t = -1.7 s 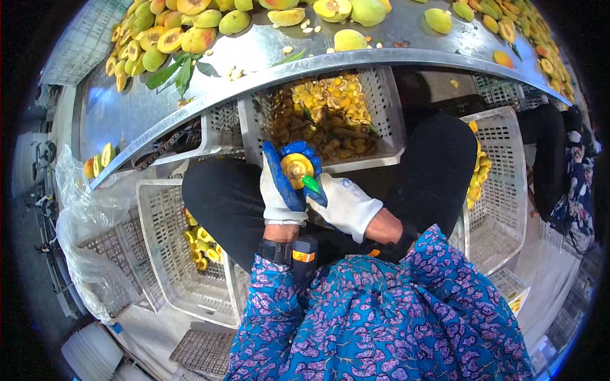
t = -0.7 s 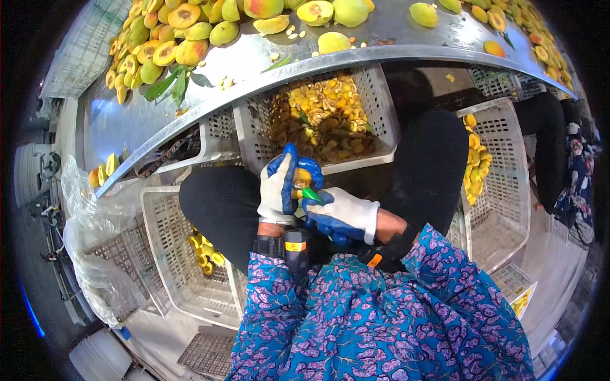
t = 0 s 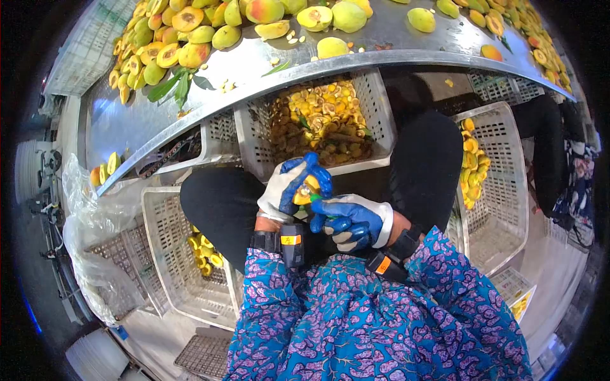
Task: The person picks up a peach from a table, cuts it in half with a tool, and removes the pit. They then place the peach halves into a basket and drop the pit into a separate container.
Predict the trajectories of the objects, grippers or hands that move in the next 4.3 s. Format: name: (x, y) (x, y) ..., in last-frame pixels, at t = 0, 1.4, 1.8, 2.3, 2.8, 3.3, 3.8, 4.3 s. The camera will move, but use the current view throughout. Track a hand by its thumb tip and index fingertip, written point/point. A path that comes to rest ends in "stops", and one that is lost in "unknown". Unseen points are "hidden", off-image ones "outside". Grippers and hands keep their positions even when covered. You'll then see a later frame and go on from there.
green-handled pitting tool: (315, 199) (351, 168) (353, 165) (356, 161) (359, 156) (308, 193) (303, 198) (302, 198)
yellow peach half: (307, 190) (147, 206) hidden hidden hidden hidden hidden hidden
yellow-green peach half: (332, 48) (332, 48) (316, 45) (299, 88) (283, 139) (290, 167) (292, 176) (290, 178)
left hand: (308, 158)/(318, 172) (128, 193)/(132, 180) (338, 46)/(328, 29) unknown
right hand: (320, 204)/(316, 225) (353, 174)/(358, 177) (358, 171)/(358, 173) unknown

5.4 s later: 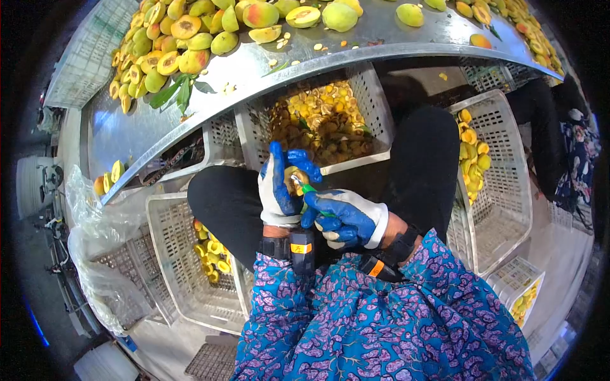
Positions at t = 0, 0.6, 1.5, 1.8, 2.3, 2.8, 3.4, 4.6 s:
green-handled pitting tool: (308, 190) (315, 203) (341, 174) (340, 169) (342, 159) (323, 174) (305, 191) (310, 187)
yellow-green peach half: (295, 180) (307, 192) hidden hidden hidden hidden hidden hidden
yellow peach half: (265, 34) (265, 34) (265, 34) (265, 34) (251, 52) (286, 166) (295, 177) (304, 175)
left hand: (274, 148)/(302, 159) (294, 149)/(311, 159) (143, 181)/(135, 177) (267, 27)/(232, 32) (267, 52)/(255, 29) (252, 149)/(280, 136) (264, 155)/(289, 155) (283, 143)/(299, 155)
right hand: (312, 197)/(308, 220) (323, 204)/(322, 225) (339, 179)/(341, 180) (338, 180)/(345, 181) (338, 167)/(341, 169) (320, 191)/(329, 180) (303, 207)/(313, 198) (323, 188)/(315, 205)

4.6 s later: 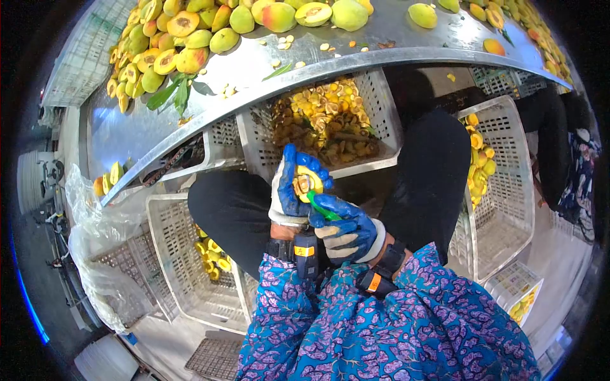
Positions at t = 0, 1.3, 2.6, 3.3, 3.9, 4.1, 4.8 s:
green-handled pitting tool: (314, 199) (342, 173) (311, 185) (313, 200) (315, 200) (313, 192) (305, 192)
yellow-green peach half: (313, 14) (313, 14) (294, 174) (303, 185) (304, 184) (300, 178) (296, 175)
left hand: (286, 151)/(303, 165) (263, 31)/(241, 16) (262, 157)/(293, 145) (284, 156)/(301, 168) (282, 156)/(303, 163) (274, 157)/(301, 156) (273, 153)/(298, 158)
right hand: (326, 200)/(318, 219) (338, 183)/(345, 183) (311, 203)/(323, 189) (312, 217)/(313, 212) (313, 213)/(317, 213) (308, 209)/(309, 214) (300, 207)/(301, 207)

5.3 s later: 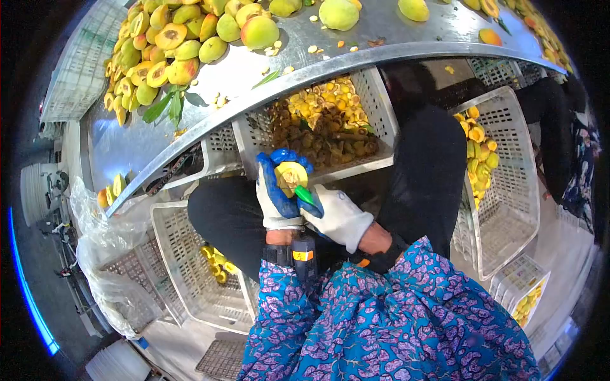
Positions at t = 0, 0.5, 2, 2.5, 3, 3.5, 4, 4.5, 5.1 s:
green-handled pitting tool: (304, 194) (313, 201) (307, 193) (318, 197) (334, 153) (319, 158) (320, 189) (316, 192) (309, 193)
yellow-green peach half: (291, 177) (304, 187) (299, 178) (307, 183) (290, 174) (301, 175) (299, 174) (298, 180) (292, 181)
left hand: (260, 159)/(284, 156) (286, 159)/(305, 169) (274, 155)/(304, 161) (284, 156)/(310, 162) (265, 163)/(283, 147) (274, 161)/(302, 150) (275, 162)/(295, 147) (273, 162)/(295, 155) (261, 165)/(289, 157)
right hand: (302, 210)/(308, 201) (314, 215)/(319, 206) (308, 205)/(309, 220) (314, 210)/(319, 217) (324, 176)/(330, 169) (314, 177)/(317, 155) (319, 206)/(326, 190) (312, 207)/(319, 194) (306, 208)/(312, 197)

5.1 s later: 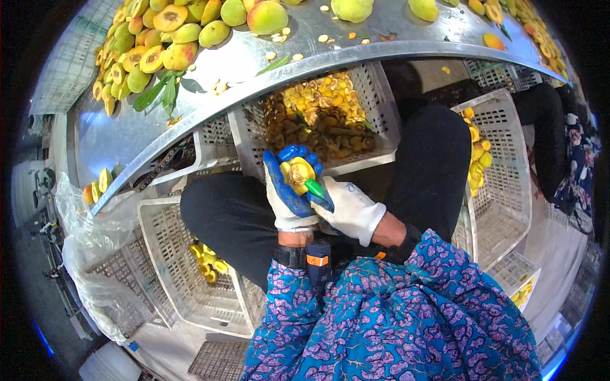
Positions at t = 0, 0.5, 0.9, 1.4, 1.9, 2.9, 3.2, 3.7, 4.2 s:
green-handled pitting tool: (314, 188) (313, 188) (320, 194) (320, 196) (327, 199) (335, 196) (346, 166) (341, 174) (349, 177)
yellow-green peach half: (297, 174) (299, 174) (308, 180) (309, 182) (319, 187) (327, 184) (314, 166) (163, 224) hidden
left hand: (264, 158)/(293, 150) (267, 157)/(295, 151) (283, 156)/(307, 162) (289, 156)/(313, 165) (305, 152)/(319, 166) (314, 146)/(334, 169) (282, 140)/(308, 146) (137, 208)/(134, 184) (378, 11)/outside
right hand: (311, 204)/(316, 193) (313, 203)/(316, 191) (316, 213)/(318, 212) (316, 212)/(321, 210) (329, 207)/(326, 222) (342, 200)/(335, 215) (352, 170)/(339, 183) (333, 181)/(333, 185) (343, 184)/(343, 190)

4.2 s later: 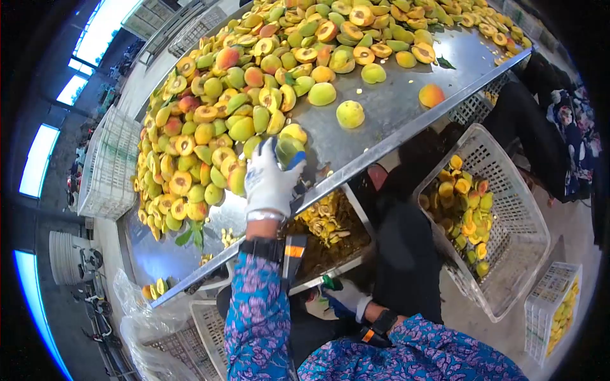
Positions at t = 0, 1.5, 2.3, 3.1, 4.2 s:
green-handled pitting tool: (328, 282) (294, 302) (297, 304) (296, 312) (325, 280)
large green peach half: (289, 150) (287, 287) (297, 288) (301, 299) (278, 286)
left hand: (296, 165)/(270, 144) (255, 286)/(274, 275) (271, 281)/(291, 279) (281, 284)/(296, 290) (243, 281)/(260, 272)
right hand: (323, 289)/(326, 292) (294, 315)/(303, 302) (296, 312)/(302, 320) (303, 317)/(298, 330) (321, 289)/(330, 283)

